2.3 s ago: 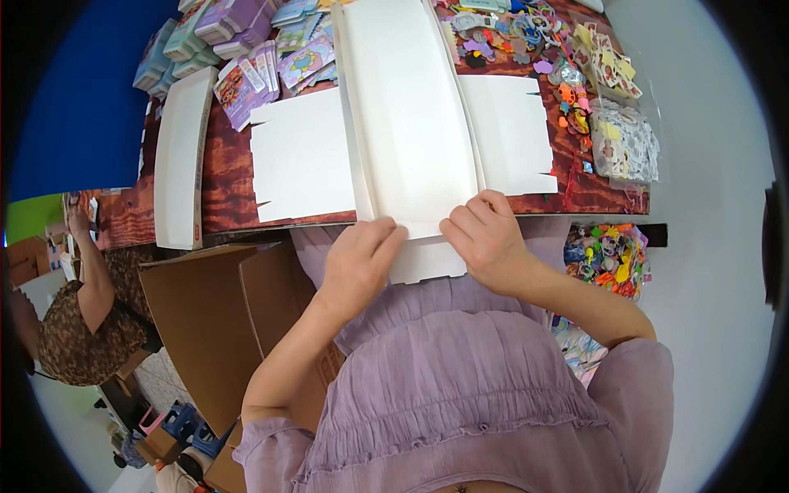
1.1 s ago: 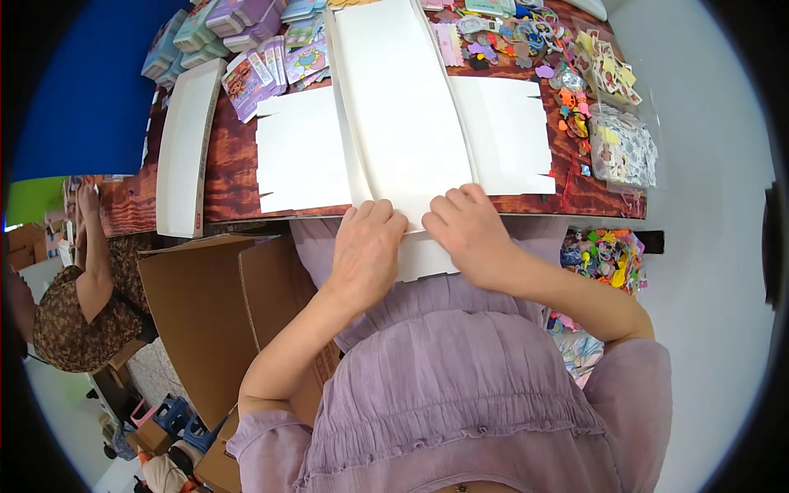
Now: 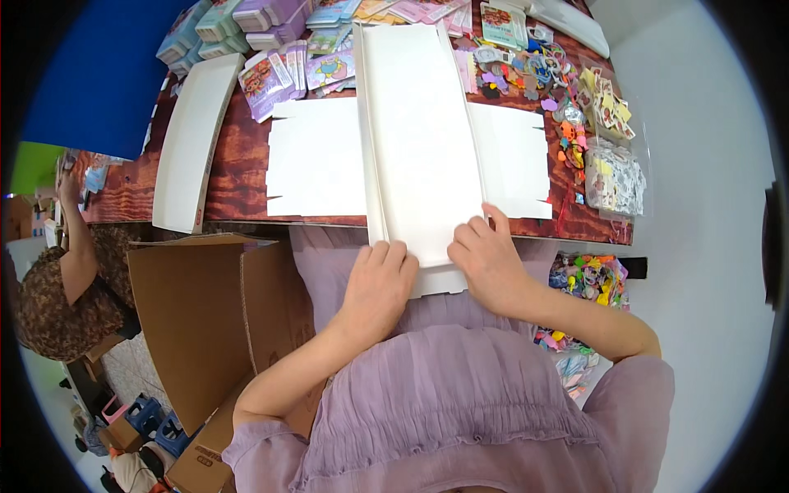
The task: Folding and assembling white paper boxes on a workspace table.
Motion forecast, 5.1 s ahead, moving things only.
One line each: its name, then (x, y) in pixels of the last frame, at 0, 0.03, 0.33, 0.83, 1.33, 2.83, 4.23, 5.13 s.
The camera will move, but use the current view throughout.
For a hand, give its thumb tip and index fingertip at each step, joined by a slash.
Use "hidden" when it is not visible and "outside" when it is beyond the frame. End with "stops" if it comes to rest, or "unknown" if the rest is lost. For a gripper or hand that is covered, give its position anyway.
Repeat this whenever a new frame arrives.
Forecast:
white paper box tray: (419, 138) (419, 140) (417, 139) (419, 148) (416, 162) (424, 193) (429, 202) (430, 192)
left hand: (401, 275)/(406, 267) (401, 281)/(405, 273) (397, 278)/(404, 270) (401, 236)/(404, 205) (367, 61)/(367, 53) (385, 74)/(389, 47) (404, 90)/(396, 83) (395, 92)/(400, 90)
right hand: (469, 258)/(461, 258) (468, 262)/(461, 261) (466, 265)/(457, 262) (461, 115)/(465, 113) (438, 68)/(445, 53) (438, 87)/(433, 83) (447, 99)/(436, 79) (449, 89)/(443, 87)

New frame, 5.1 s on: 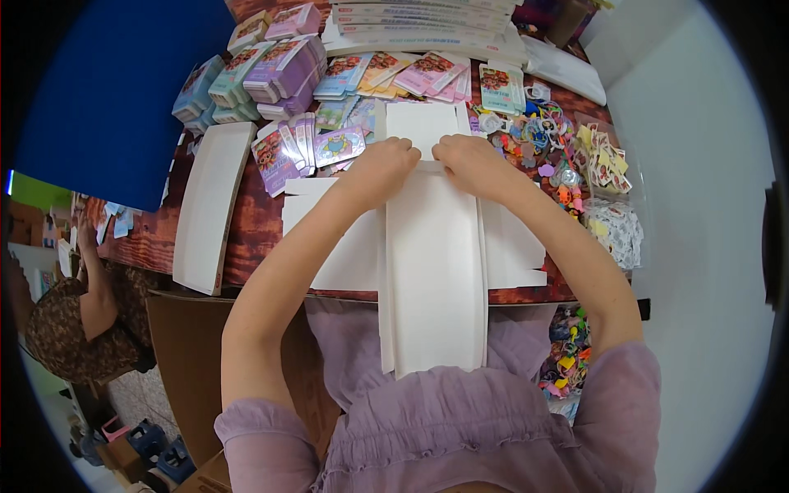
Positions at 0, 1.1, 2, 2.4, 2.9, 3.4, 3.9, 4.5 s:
white paper box tray: (433, 263) (431, 266) (433, 268) (432, 270) (431, 269) (417, 177) outside outside
left hand: (400, 168)/(405, 166) (397, 170)/(400, 167) (401, 177)/(412, 169) (392, 164)/(391, 144) (396, 185)/(390, 185) (321, 123)/(321, 121) (226, 42)/(249, 18) (283, 250)/(292, 232)
right hand: (450, 163)/(444, 161) (444, 169)/(441, 163) (435, 174)/(431, 168) (452, 167)/(447, 156) (449, 167)/(449, 170) (409, 270)/(413, 191) outside outside

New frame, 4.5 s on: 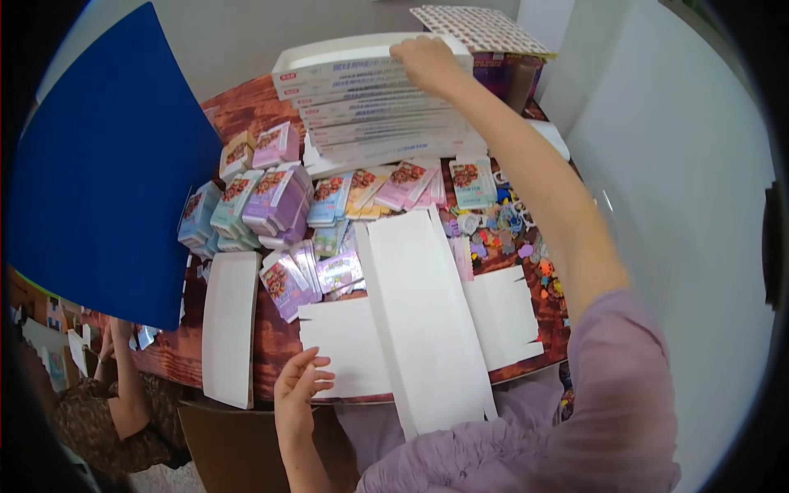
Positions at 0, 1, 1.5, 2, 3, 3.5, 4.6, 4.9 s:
white paper box blank: (422, 314) (426, 328) (426, 326) (428, 323) (424, 297) (422, 302) stops
left hand: (308, 366)/(313, 349) (424, 402)/(398, 376) (396, 395)/(403, 367) (410, 410)/(415, 399) (422, 408)/(428, 399) (431, 421)/(432, 411) (429, 406)/(432, 399) (427, 409)/(433, 401)
right hand: (407, 65)/(398, 59) (477, 368)/(481, 340) (496, 339)/(483, 328) (506, 376)/(492, 367) (480, 416)/(469, 396) (480, 404)/(476, 396) (466, 388)/(470, 374) (469, 394)/(464, 392)

